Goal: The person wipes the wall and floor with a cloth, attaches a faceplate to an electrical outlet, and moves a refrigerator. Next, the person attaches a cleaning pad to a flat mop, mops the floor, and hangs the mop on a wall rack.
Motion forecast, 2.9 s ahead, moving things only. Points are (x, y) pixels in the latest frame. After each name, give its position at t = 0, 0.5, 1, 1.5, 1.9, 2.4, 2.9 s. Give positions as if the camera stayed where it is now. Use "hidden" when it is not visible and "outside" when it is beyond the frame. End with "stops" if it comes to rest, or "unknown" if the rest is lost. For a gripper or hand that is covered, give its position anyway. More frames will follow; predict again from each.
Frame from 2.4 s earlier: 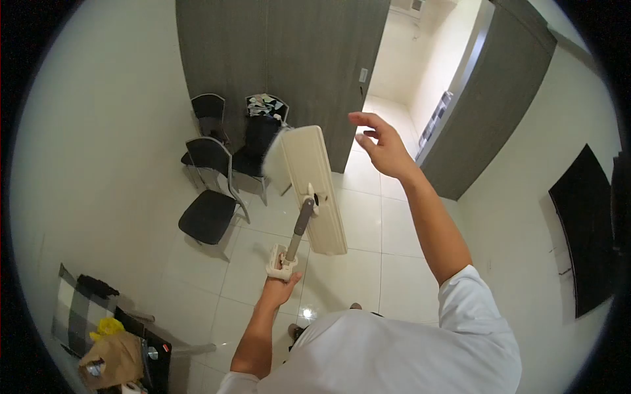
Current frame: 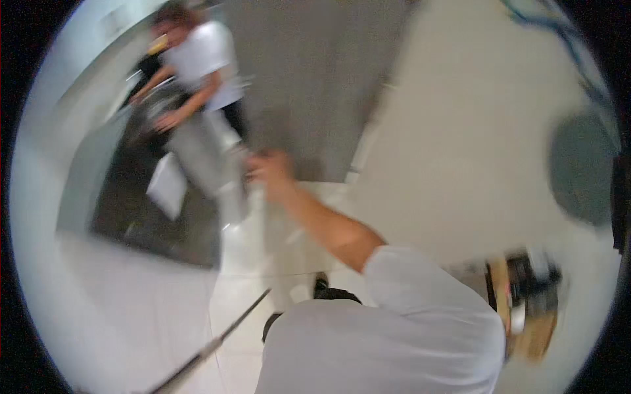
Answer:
flat mop with cream head: hidden (134, 393) (104, 171) (283, 108) (257, 229) (99, 251) (160, 156)

